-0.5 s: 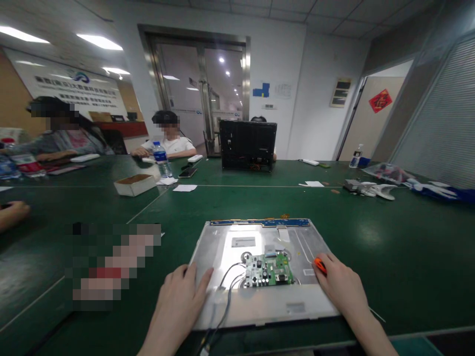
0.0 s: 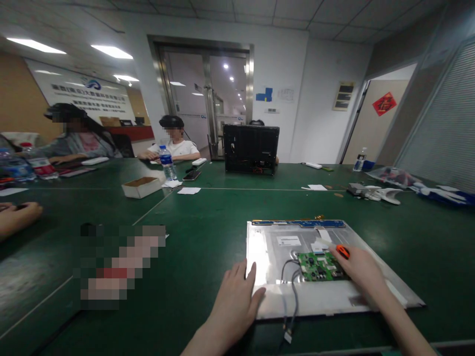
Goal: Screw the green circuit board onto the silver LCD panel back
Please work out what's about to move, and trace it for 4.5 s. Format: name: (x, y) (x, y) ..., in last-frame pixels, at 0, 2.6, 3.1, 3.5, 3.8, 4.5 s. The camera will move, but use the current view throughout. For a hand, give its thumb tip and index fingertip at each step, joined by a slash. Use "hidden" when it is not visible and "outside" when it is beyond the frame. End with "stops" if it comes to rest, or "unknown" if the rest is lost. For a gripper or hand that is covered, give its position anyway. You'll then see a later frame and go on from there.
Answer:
silver LCD panel: (315, 265) (348, 255) (348, 255) (358, 253) (367, 250) (374, 246)
orange and black screwdriver: (344, 252) (402, 271) (388, 257) (379, 248) (371, 240) (402, 253)
left hand: (258, 289)/(256, 266) (319, 273)/(305, 252) (320, 272)/(306, 252) (339, 275)/(320, 254) (357, 301)/(337, 263) (371, 295)/(343, 256)
right hand: (332, 247)/(337, 257) (390, 268)/(393, 270) unknown

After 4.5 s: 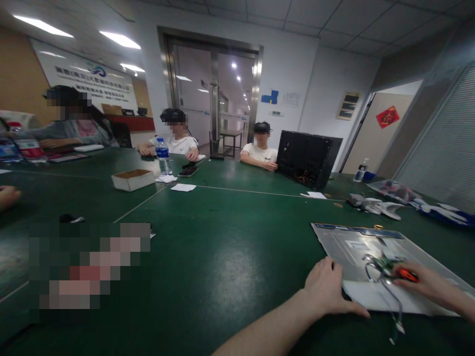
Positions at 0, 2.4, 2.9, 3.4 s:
silver LCD panel: (379, 265) (358, 282) (296, 289) (255, 290)
orange and black screwdriver: (407, 275) (299, 293) (294, 310) (287, 333)
left hand: (373, 322)/(344, 273) (274, 275)/(272, 261) (260, 274)/(249, 250) (223, 269)/(223, 244)
right hand: (394, 275)/(393, 277) (306, 292)/(298, 297) unknown

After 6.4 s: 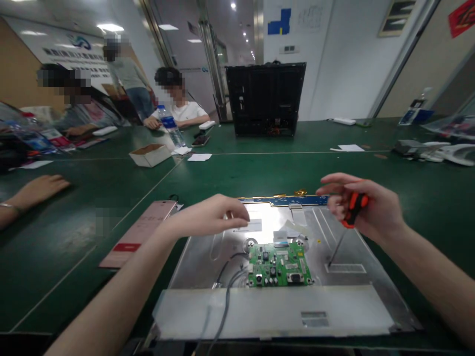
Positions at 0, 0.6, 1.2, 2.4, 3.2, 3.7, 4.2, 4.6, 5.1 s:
orange and black screwdriver: (351, 216) (330, 225) (327, 235) (296, 219) (281, 226) (299, 236) stops
left hand: (248, 224)/(247, 227) (240, 252)/(235, 249) (246, 227)/(241, 230) (250, 229)/(248, 229) (238, 276)/(244, 273) (239, 236)/(241, 239) (244, 263)/(246, 264) (246, 264)/(248, 265) (240, 258)/(243, 260)
right hand: (346, 182)/(323, 184) (324, 198)/(307, 213) (328, 257)/(306, 232) (292, 225)/(290, 228) (272, 229)/(263, 227) (284, 239)/(281, 238) (286, 243)/(284, 242) stops

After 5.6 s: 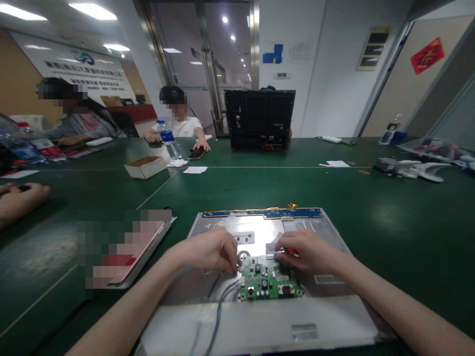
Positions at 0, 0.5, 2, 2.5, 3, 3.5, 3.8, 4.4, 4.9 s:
green circuit board: (269, 278) (269, 277) (267, 278) (266, 254) (267, 256) (269, 277) stops
orange and black screwdriver: (291, 251) (291, 252) hidden hidden (306, 253) (306, 251) (302, 255) (300, 255) (316, 229)
left hand: (233, 274)/(236, 279) (234, 276)/(236, 273) (239, 253)/(243, 249) (238, 256)/(245, 262) (244, 257)/(246, 263) (242, 262)/(248, 261) (243, 265)/(250, 263) (240, 264)/(254, 261) (240, 240)/(244, 239)
right hand: (280, 257)/(277, 257) (279, 257)/(277, 257) (304, 275)/(276, 268) (292, 259)/(292, 263) (293, 261)/(288, 264) (299, 279)/(282, 253) (296, 287)/(285, 258) (292, 286)/(286, 258) (301, 234)/(295, 232)

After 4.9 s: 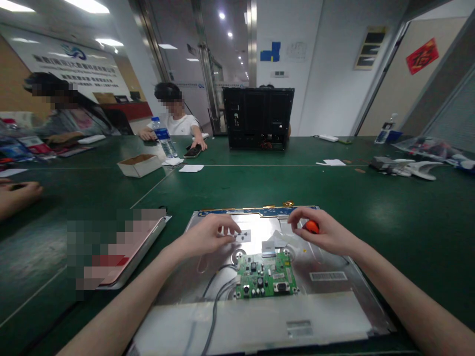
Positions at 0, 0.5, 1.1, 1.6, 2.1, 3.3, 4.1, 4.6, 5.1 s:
orange and black screwdriver: (312, 227) (326, 232) (313, 232) (309, 232) (298, 215) (244, 219) stops
left hand: (236, 239)/(240, 238) (237, 234)/(238, 235) (235, 234)/(233, 239) (240, 260)/(241, 260) (242, 261)/(241, 259) (240, 261)/(243, 261) stops
right hand: (297, 232)/(292, 230) (316, 207)/(302, 212) (307, 207)/(304, 216) (306, 208)/(302, 216) (306, 198)/(301, 210) (237, 225)/(236, 212) (240, 226)/(234, 212) (247, 229)/(235, 212) (245, 232)/(232, 215)

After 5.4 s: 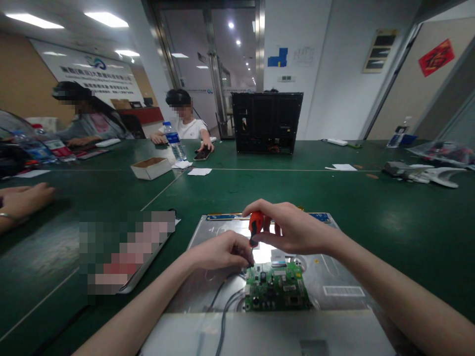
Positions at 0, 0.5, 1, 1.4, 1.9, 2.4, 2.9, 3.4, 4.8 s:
orange and black screwdriver: (255, 228) (254, 232) (254, 232) (255, 231) (256, 235) (256, 238) stops
right hand: (257, 239)/(244, 222) (252, 246)/(237, 225) (250, 243)/(237, 222) (254, 242)/(237, 220) (257, 246)/(240, 226) (258, 250)/(246, 236) (256, 246)/(249, 240) (257, 246)/(245, 233) (262, 246)/(249, 233)

